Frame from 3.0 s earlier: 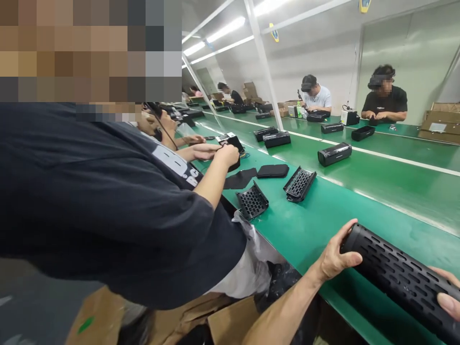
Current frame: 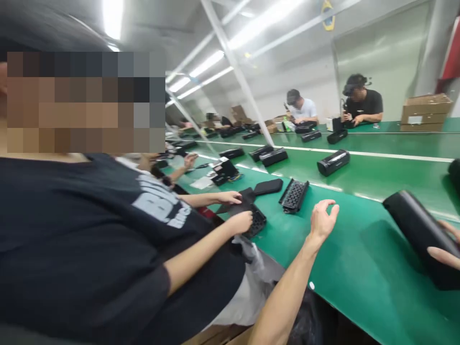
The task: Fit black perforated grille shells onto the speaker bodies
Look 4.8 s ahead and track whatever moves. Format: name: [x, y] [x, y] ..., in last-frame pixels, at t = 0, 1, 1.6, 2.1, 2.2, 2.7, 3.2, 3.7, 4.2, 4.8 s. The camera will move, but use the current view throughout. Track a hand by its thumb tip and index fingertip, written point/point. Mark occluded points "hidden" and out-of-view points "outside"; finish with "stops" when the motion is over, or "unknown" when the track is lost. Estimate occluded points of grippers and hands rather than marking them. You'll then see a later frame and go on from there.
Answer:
black speaker body: [424, 238] [423, 212] stops
black perforated grille shell: [293, 196] hidden [403, 283] [379, 269] [379, 269] [379, 269] [379, 269] [379, 269] [379, 269] [387, 294]
black fabric liner: hidden outside outside outside outside outside outside outside [403, 288] [387, 293]
right hand: [426, 249]/[428, 229] outside outside outside outside outside outside outside [421, 282]/[405, 273] [426, 291]/[425, 286]

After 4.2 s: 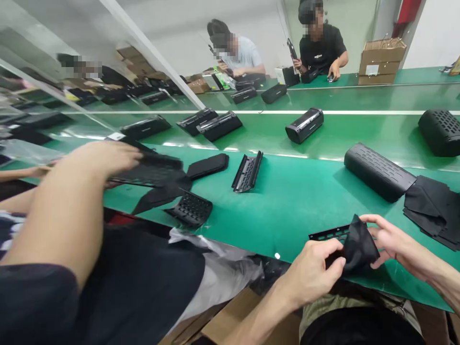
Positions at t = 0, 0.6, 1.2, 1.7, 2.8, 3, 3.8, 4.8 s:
black perforated grille shell: [338, 241] [345, 247] [344, 249] [348, 252] stops
black fabric liner: [357, 247] [344, 248] [343, 252] [347, 253] [347, 254] [348, 253] stops
left hand: [341, 260]/[339, 267] [314, 244]/[315, 240] [316, 234]/[310, 239] [321, 244]/[316, 243] [322, 245]/[316, 242] stops
right hand: [372, 234]/[360, 227] [375, 234]/[375, 229] [364, 225]/[370, 228] [371, 230]/[373, 234] [372, 231]/[376, 236] [372, 232]/[378, 237] [371, 233]/[377, 236] [370, 232]/[375, 233]

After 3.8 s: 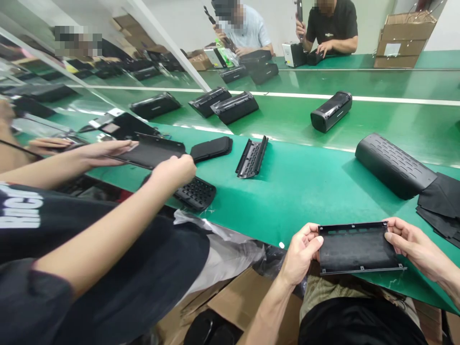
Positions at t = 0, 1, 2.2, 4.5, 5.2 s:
black speaker body: [394, 166] [394, 166] [394, 166] [394, 166] [376, 195]
black perforated grille shell: [358, 248] [357, 246] [358, 246] [301, 263] [322, 232]
black fabric liner: [358, 251] [357, 249] [358, 249] [302, 265] [325, 231]
left hand: [327, 237]/[321, 233] [328, 238]/[322, 231] [326, 245]/[323, 231] [271, 248]/[311, 229] [301, 229]/[352, 193]

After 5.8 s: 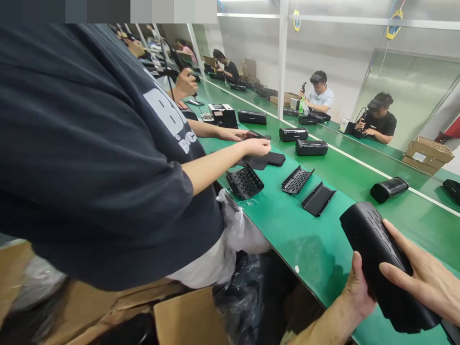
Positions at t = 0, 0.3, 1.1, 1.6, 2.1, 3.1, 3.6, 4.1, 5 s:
black speaker body: [388, 264] [386, 261] [406, 263] [404, 258] [384, 258] [413, 275] [424, 279] [415, 272] [452, 229]
black perforated grille shell: [368, 280] [371, 279] [397, 281] [393, 275] [379, 258] hidden hidden hidden hidden
left hand: [354, 256]/[390, 246] [358, 254]/[394, 252] [362, 243]/[353, 198] [367, 237]/[357, 204] [375, 255]/[369, 235] [386, 293]/[373, 238] [359, 277]/[349, 238] [360, 256]/[349, 230] [316, 202]/[312, 204]
right hand: [383, 259]/[384, 222] [382, 257]/[383, 223] [427, 290]/[438, 258] [433, 288]/[424, 258] [404, 280]/[383, 264] [430, 272]/[402, 236] [433, 314]/[416, 268] [416, 280]/[402, 265] outside/[451, 250]

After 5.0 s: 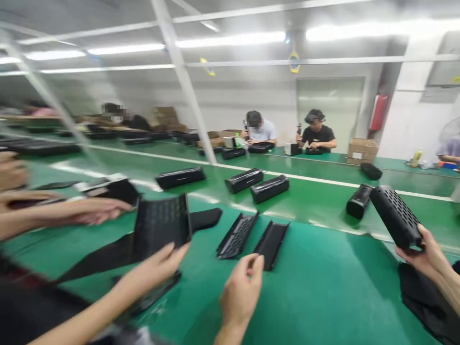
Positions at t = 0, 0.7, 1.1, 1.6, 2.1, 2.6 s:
black perforated grille shell with liner: [271, 244] [280, 248] [338, 328] outside outside outside
left hand: [266, 257]/[265, 259] [262, 259]/[267, 260] [300, 313]/[307, 320] [313, 335]/[320, 332] [327, 343]/[324, 333] [327, 342]/[325, 333]

